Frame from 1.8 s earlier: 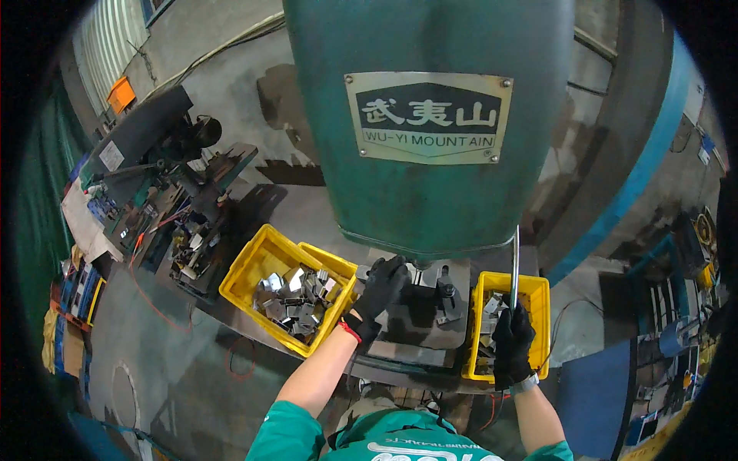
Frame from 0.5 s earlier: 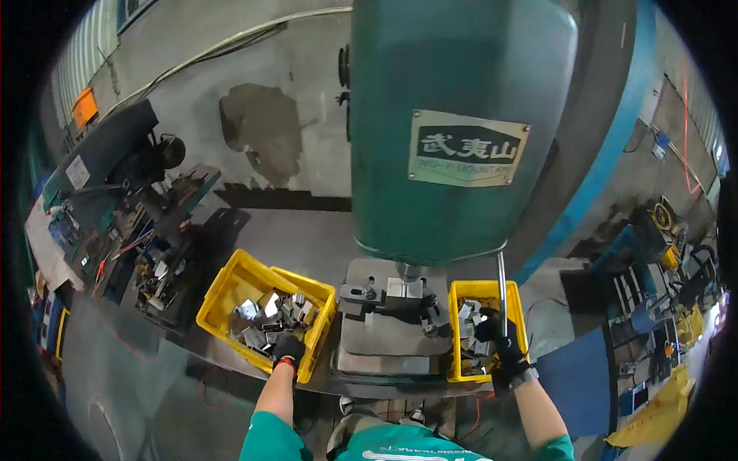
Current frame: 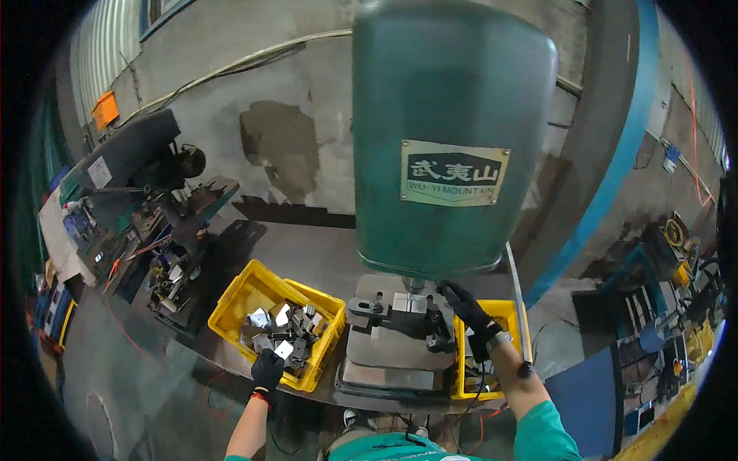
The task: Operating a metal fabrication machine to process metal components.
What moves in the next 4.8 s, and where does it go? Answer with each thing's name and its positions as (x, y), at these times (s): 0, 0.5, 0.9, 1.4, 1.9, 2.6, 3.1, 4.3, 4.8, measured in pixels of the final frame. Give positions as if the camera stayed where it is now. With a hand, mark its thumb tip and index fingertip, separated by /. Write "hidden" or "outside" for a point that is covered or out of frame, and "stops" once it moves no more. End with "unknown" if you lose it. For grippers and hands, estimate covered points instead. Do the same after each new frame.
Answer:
small bent metal bracket: (409, 303) (409, 303) (409, 303) (535, 326) (573, 346) hidden hidden hidden hidden
small bent metal bracket: (283, 349) (281, 389) (285, 390) (315, 380) (326, 383) (311, 407) (330, 398) (402, 331) (397, 310)
left hand: (281, 360)/(274, 357) (272, 388)/(267, 378) (274, 381)/(272, 378) (304, 369)/(306, 375) (315, 374)/(318, 370) (299, 401)/(300, 404) (317, 395)/(320, 396) (402, 329)/(393, 327) (401, 322)/(395, 317)
right hand: (446, 292)/(441, 285) (419, 299)/(413, 295) (448, 285)/(438, 279) (542, 322)/(520, 314) (562, 346)/(557, 342) (544, 367)/(553, 354) (516, 391)/(523, 378) (519, 372)/(521, 370) (530, 375)/(542, 358)

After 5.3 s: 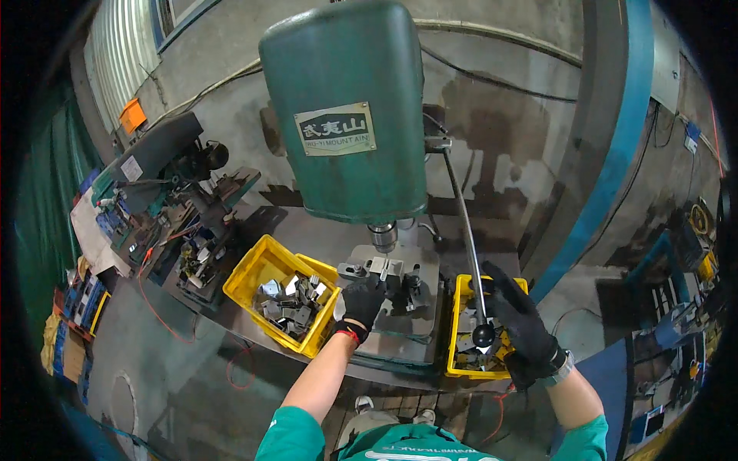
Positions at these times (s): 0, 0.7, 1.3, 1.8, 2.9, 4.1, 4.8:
steel feed lever with black knob: (468, 240) (475, 246) (475, 260) (466, 239) (469, 244) (473, 248) (474, 251)
small bent metal bracket: (379, 270) (393, 269) (392, 269) (387, 270) (389, 269) stops
left hand: (380, 285)/(376, 285) (390, 282)/(376, 272) (391, 280)/(384, 258) (384, 279)/(378, 261) (388, 273)/(383, 260) (393, 272)/(385, 261) (390, 265)/(389, 260)
right hand: (492, 301)/(489, 268) (478, 304)/(478, 282) (482, 290)/(473, 285) (463, 301)/(462, 289) (464, 294)/(467, 284) (477, 299)/(472, 287) (471, 299)/(472, 285)

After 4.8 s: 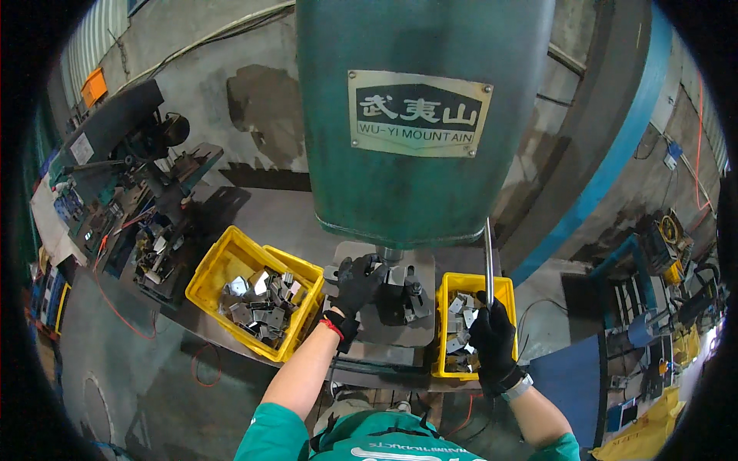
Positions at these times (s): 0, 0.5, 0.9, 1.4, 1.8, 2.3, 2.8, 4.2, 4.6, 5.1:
steel feed lever with black knob: (489, 263) (484, 270) (483, 275) (484, 270) (488, 269) (490, 271) (497, 261) (489, 241) (490, 245) (493, 254)
left hand: (382, 267)/(379, 260) (375, 265)/(373, 261) (375, 266)/(373, 261) (378, 260)/(377, 270) (383, 258)/(378, 265) (385, 255)/(387, 254) (370, 232)/(377, 224) (381, 301)/(374, 290) (379, 294)/(372, 291) (380, 297)/(376, 298)
right hand: (481, 312)/(481, 297) (474, 309)/(474, 293) (478, 303)/(472, 291) (473, 308)/(474, 295) (481, 308)/(477, 297) (486, 311)/(480, 299) (501, 315)/(492, 304) (489, 317)/(484, 307) stops

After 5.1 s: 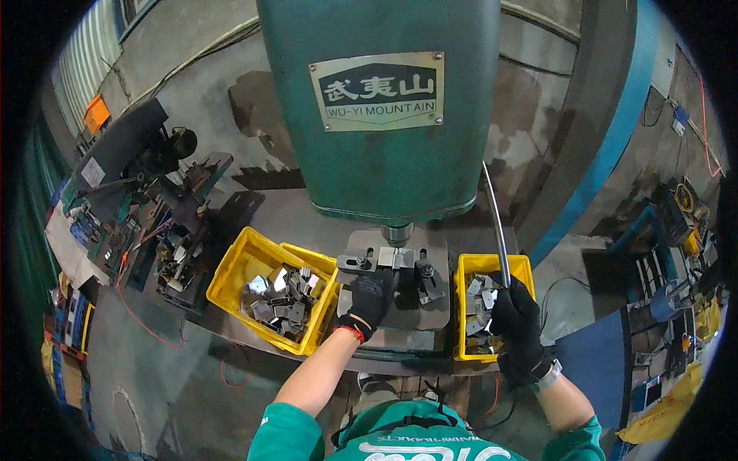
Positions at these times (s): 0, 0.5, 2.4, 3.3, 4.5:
steel feed lever with black knob: (498, 228) (489, 216) (468, 206) (477, 204) (499, 228)
left hand: (393, 281)/(389, 283) (386, 273)/(364, 258) (383, 267)/(378, 259) (388, 261)/(384, 258) (396, 254)/(388, 245)
right hand: (501, 293)/(496, 281) (497, 292)/(491, 283) (474, 288)/(477, 275) (482, 281)/(481, 270) (506, 290)/(496, 281)

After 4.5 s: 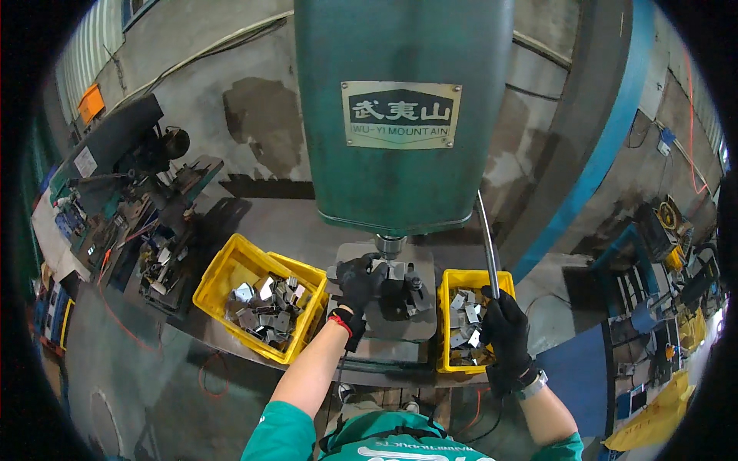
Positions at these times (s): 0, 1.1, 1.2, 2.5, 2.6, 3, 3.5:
steel feed lever with black knob: (488, 244) (481, 266) (480, 266) (493, 268) (498, 272) (498, 274) (512, 276)
left hand: (385, 267)/(378, 258) (372, 269)/(373, 268) (372, 269)/(373, 269) (385, 253)/(385, 257) (397, 254)/(393, 261) (397, 251)/(396, 253) (347, 230)/(349, 220)
right hand: (494, 302)/(485, 293) (474, 301)/(473, 287) (474, 301)/(473, 287) (484, 298)/(481, 289) (488, 301)/(485, 292) (493, 301)/(485, 296) (539, 328)/(537, 315)

